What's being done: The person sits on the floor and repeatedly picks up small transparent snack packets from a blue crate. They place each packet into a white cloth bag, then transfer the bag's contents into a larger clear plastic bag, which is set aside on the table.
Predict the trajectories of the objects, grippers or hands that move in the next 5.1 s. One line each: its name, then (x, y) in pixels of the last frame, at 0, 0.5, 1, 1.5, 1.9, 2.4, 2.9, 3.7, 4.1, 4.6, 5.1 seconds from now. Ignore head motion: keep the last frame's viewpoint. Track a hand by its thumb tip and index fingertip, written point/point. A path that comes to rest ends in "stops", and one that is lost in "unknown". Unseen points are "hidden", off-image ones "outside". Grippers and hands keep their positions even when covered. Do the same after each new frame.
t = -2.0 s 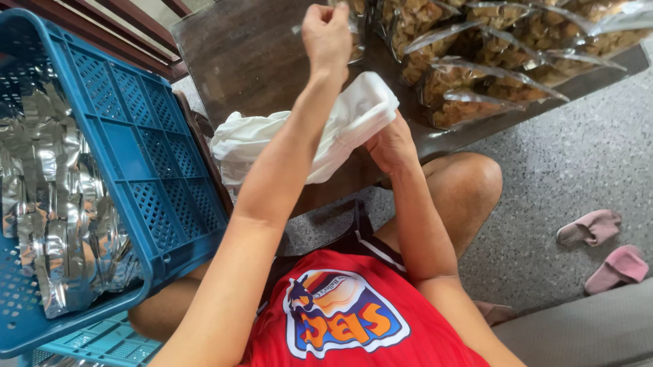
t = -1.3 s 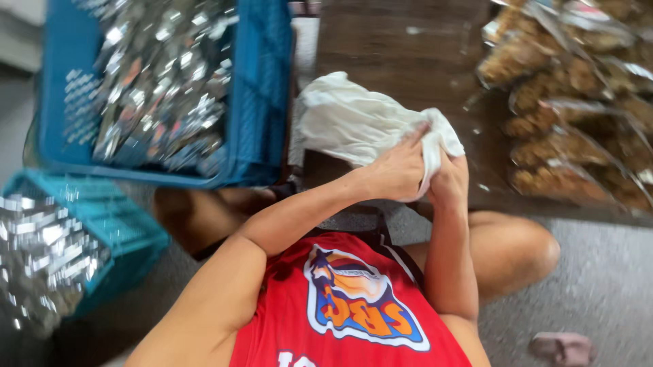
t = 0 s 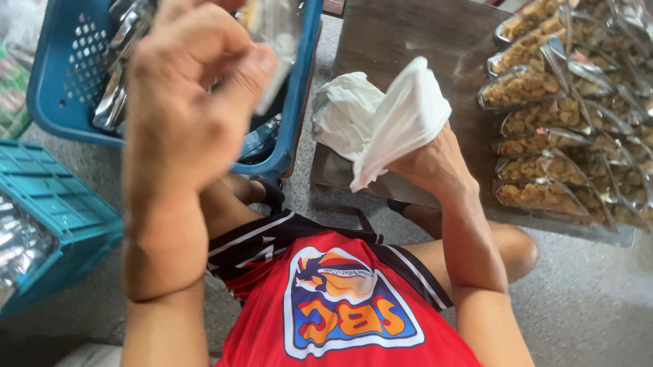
white cloth: (386, 122) (398, 130) (393, 123) (397, 130) (393, 154) (390, 147) (410, 155) (392, 116) (400, 142) (399, 144) (395, 146)
clear and foil snack packet: (270, 41) (407, 113) (401, 131) (402, 123) (402, 103) (397, 98) (400, 108) (420, 143) (420, 132) (411, 122) (411, 125)
left hand: (264, 68)/(250, 75) (396, 125)/(394, 134) (392, 148)/(392, 151) (351, 121)/(348, 131) (391, 103)/(400, 91) (375, 81)/(390, 85) (403, 130)/(390, 98) (418, 145)/(422, 137) (414, 119)/(411, 113) (398, 105)/(391, 103) (405, 111)/(401, 113)
right hand: (374, 165)/(389, 117) (387, 140)/(401, 109) (383, 158)/(395, 128) (399, 160)/(417, 124) (398, 163)/(402, 140) (397, 147)/(396, 134) (432, 148)/(437, 139) (429, 150)/(432, 140) stops

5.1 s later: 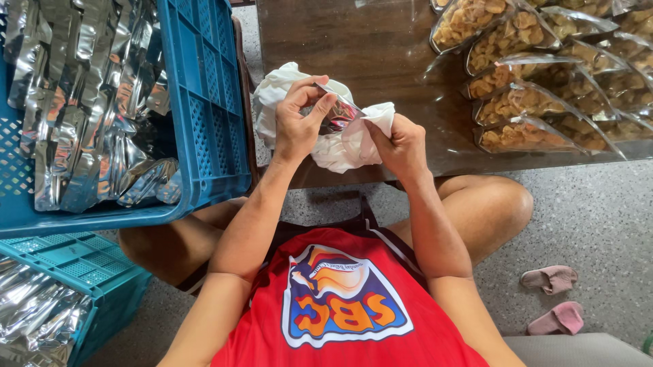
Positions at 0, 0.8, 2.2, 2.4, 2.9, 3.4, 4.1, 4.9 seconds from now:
white cloth: (335, 135) (305, 111) (394, 120) (387, 118) (370, 132) (287, 151) (293, 143) (347, 134)
clear and foil snack packet: (337, 112) (347, 119) (438, 36) (478, 37) (440, 25) (362, 1) (362, 1) hidden
clear and foil snack packet: hidden hidden hidden hidden hidden hidden (125, 151) (331, 127)
left hand: (330, 97)/(331, 98) (353, 119)/(347, 120) (458, 31)/(453, 37) (483, 24)/(483, 32) (384, 97)/(366, 114) (227, 122)/(218, 106) (120, 159)/(114, 160) (333, 127)/(333, 136)
right hand: (369, 125)/(370, 121) (364, 119)/(369, 117) (479, 117)/(458, 113) (471, 117)/(450, 123) (421, 121)/(393, 109) (292, 175)/(278, 136) (307, 151)/(299, 125) (336, 146)/(344, 121)

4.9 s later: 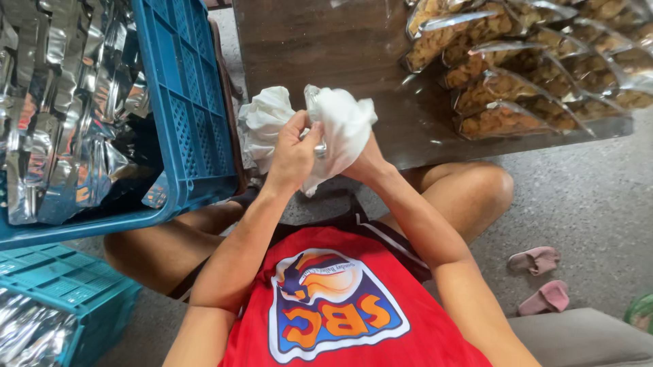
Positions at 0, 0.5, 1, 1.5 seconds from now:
white cloth: (332, 131) (327, 130) (341, 166) (337, 160)
clear and foil snack packet: (315, 124) (306, 123) (308, 118) (276, 105)
left hand: (317, 124)/(317, 133) (307, 129)/(310, 133) (301, 122)/(296, 79) (267, 86)/(254, 76)
right hand: (322, 143)/(327, 118) (310, 142)/(317, 113) (335, 167)/(330, 131) (320, 169)/(316, 142)

